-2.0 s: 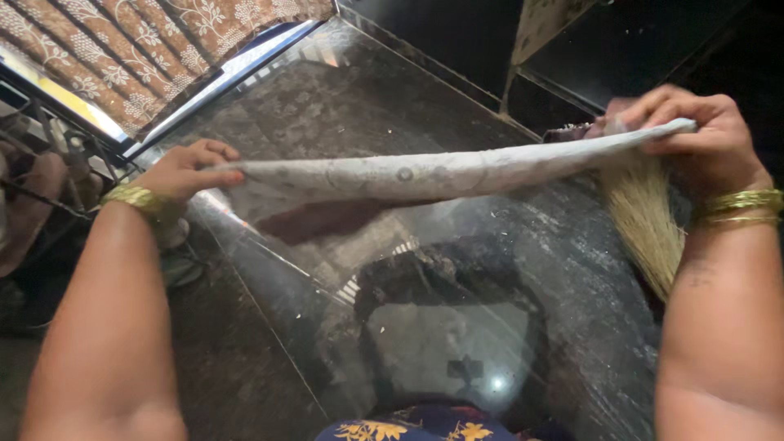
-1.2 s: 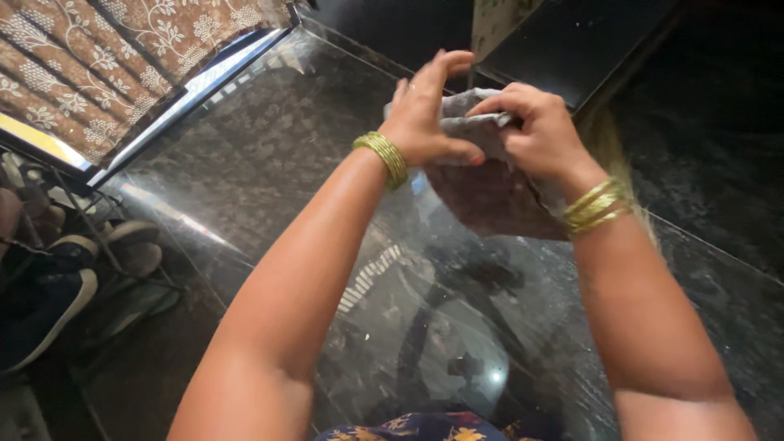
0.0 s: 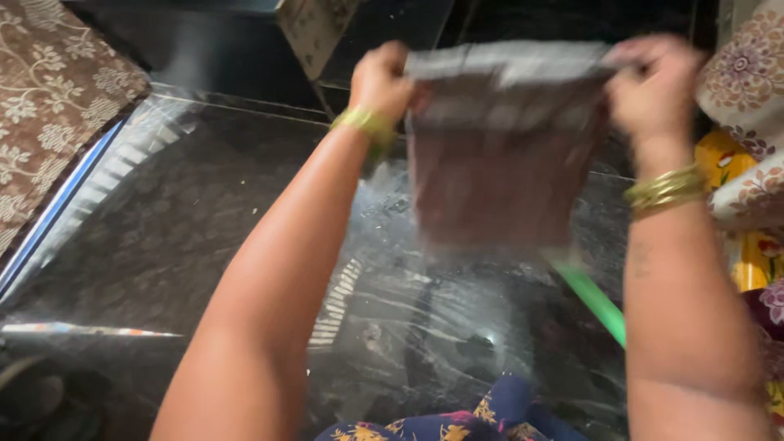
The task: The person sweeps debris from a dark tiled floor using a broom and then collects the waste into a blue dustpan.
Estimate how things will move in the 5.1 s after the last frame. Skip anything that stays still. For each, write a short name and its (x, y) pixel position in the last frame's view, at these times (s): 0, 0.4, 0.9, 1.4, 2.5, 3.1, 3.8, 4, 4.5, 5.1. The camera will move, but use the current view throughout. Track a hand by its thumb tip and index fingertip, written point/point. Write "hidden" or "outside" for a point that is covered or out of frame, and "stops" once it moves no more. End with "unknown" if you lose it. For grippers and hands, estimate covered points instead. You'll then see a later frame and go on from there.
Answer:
grey and maroon cloth mat: (502, 141) (592, 22) stops
grass broom with green handle: (578, 282) (578, 282) (545, 243) (613, 128) outside outside outside outside outside outside
left hand: (415, 73)/(411, 63) (538, 70)/(542, 46) (539, 156)/(565, 98) (619, 173)/(637, 78) (492, 157)/(503, 135) (390, 98)/(399, 61) (515, 72)/(538, 35) (497, 60)/(524, 5) (482, 56)/outside (483, 56)/outside
right hand: (609, 88)/(606, 74) (666, 38)/(677, 22) (540, 265)/(549, 236) (542, 151)/(555, 117) (391, 39)/outside outside (473, 32)/(485, 20) (597, 49)/(613, 39) (471, 4)/outside (619, 24)/(629, 26)

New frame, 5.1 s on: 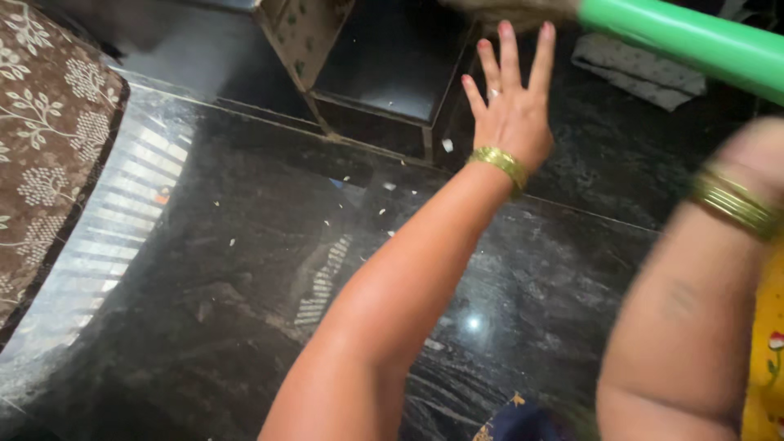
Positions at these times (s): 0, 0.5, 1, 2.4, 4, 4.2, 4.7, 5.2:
grass broom with green handle: (612, 15) (562, 91) (546, 154) (548, 145) (598, 284) (519, 293) (373, 306) outside
left hand: (531, 112)/(532, 30) (465, 104)/(491, 39) (485, 147)/(510, 82) outside outside (741, 317)/(745, 248) (559, 280)/(559, 226) (532, 337)/(552, 301)
right hand: (720, 90)/(732, 93) outside outside/(751, 176) (548, 162)/(580, 138) (651, 300)/(650, 281) (647, 251)/(608, 235) (334, 307)/(343, 286) (771, 293)/outside

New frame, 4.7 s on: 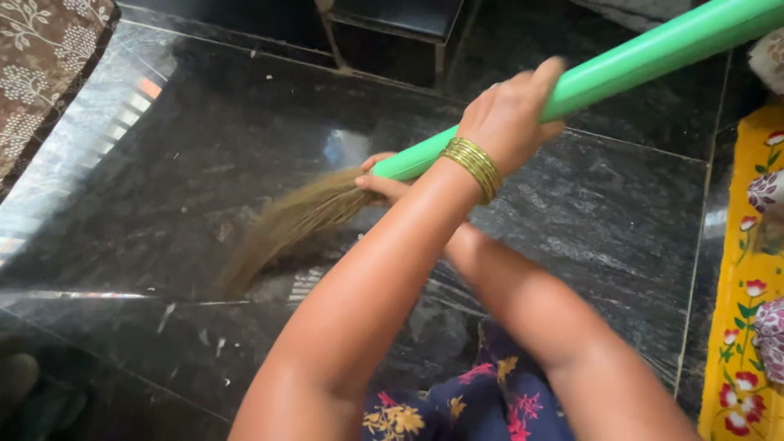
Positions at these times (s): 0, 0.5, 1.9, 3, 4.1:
grass broom with green handle: (404, 165) (748, 148) (597, 113) (446, 76) outside
left hand: (571, 121)/(574, 62) (546, 177)/(566, 136) (610, 200)/(575, 116) unknown
right hand: (366, 173)/(372, 159) (737, 151)/(754, 138) (569, 111)/(585, 89) (437, 84)/(462, 37) outside

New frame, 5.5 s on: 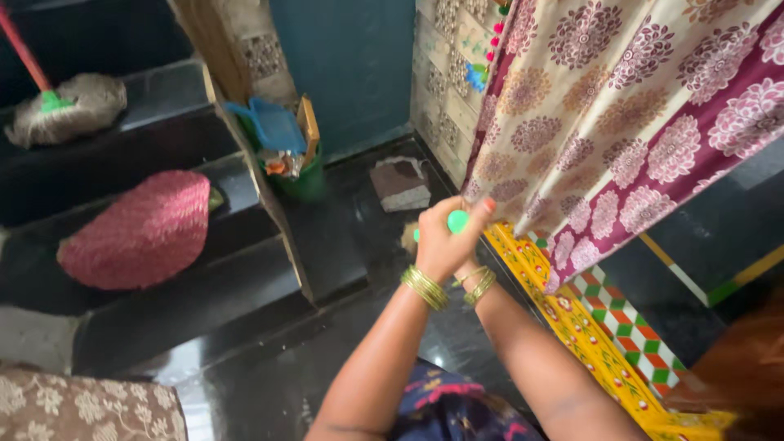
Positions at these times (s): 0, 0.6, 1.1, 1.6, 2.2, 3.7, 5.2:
grass broom with green handle: (419, 234) (486, 258) (398, 277) (307, 245) (381, 205) (381, 327) (339, 350)
left hand: (489, 213)/(470, 224) (531, 262)/(525, 263) (418, 308)/(419, 309) (288, 319)/(276, 313) (369, 238)/(373, 230) (363, 336)/(365, 335) (312, 350)/(313, 351)
right hand: (433, 225)/(436, 221) (495, 235)/(485, 231) (425, 263)/(416, 264) (303, 270)/(308, 266) (370, 223)/(375, 218) (377, 335)/(383, 336) (326, 340)/(333, 337)

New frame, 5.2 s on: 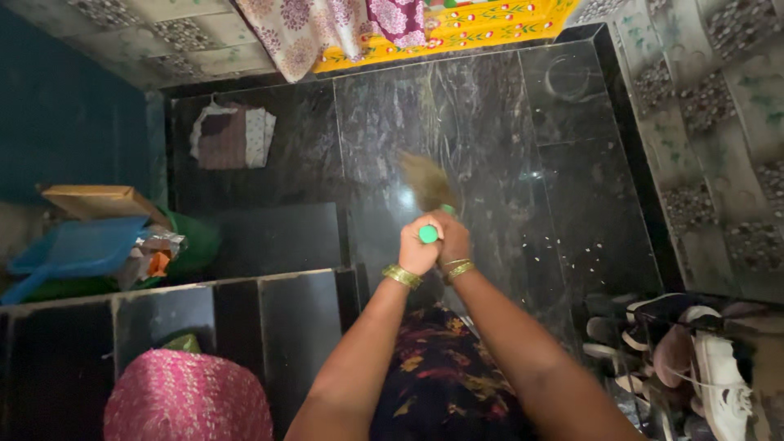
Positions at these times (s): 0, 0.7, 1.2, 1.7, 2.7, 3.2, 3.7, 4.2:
grass broom with green handle: (443, 211) (404, 140) (451, 58) (426, 62) (577, 16) outside outside outside
left hand: (435, 239)/(439, 235) (398, 180)/(399, 175) (414, 103)/(414, 95) (446, 83)/(450, 76) (571, 43)/(579, 39) outside outside outside
right hand: (425, 226)/(424, 218) (388, 168)/(388, 161) (418, 91)/(419, 87) (430, 95)/(428, 89) (545, 60)/(547, 48) outside outside outside

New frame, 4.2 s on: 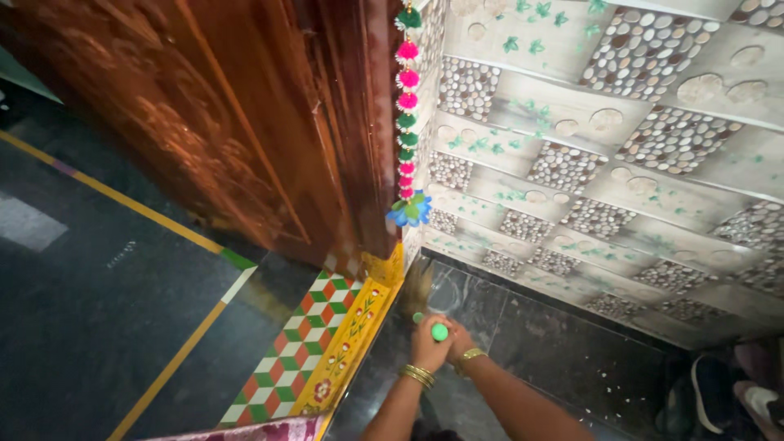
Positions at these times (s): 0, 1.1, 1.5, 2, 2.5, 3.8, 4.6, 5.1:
grass broom with green handle: (420, 317) (436, 289) (477, 312) (405, 296) (446, 294) (512, 350) (599, 342) (701, 352)
left hand: (455, 334)/(446, 323) (452, 329)/(452, 314) (443, 345)/(439, 338) (448, 336)/(436, 326) (447, 344)/(446, 335) (474, 365)/(480, 371) (573, 382)/(583, 376) (629, 329)/(626, 322)
right hand: (428, 340)/(426, 319) (431, 306)/(429, 297) (440, 322)/(443, 313) (424, 317)/(424, 310) (427, 310)/(430, 304) (474, 358)/(479, 355) (561, 361)/(570, 357) (609, 325)/(625, 327)

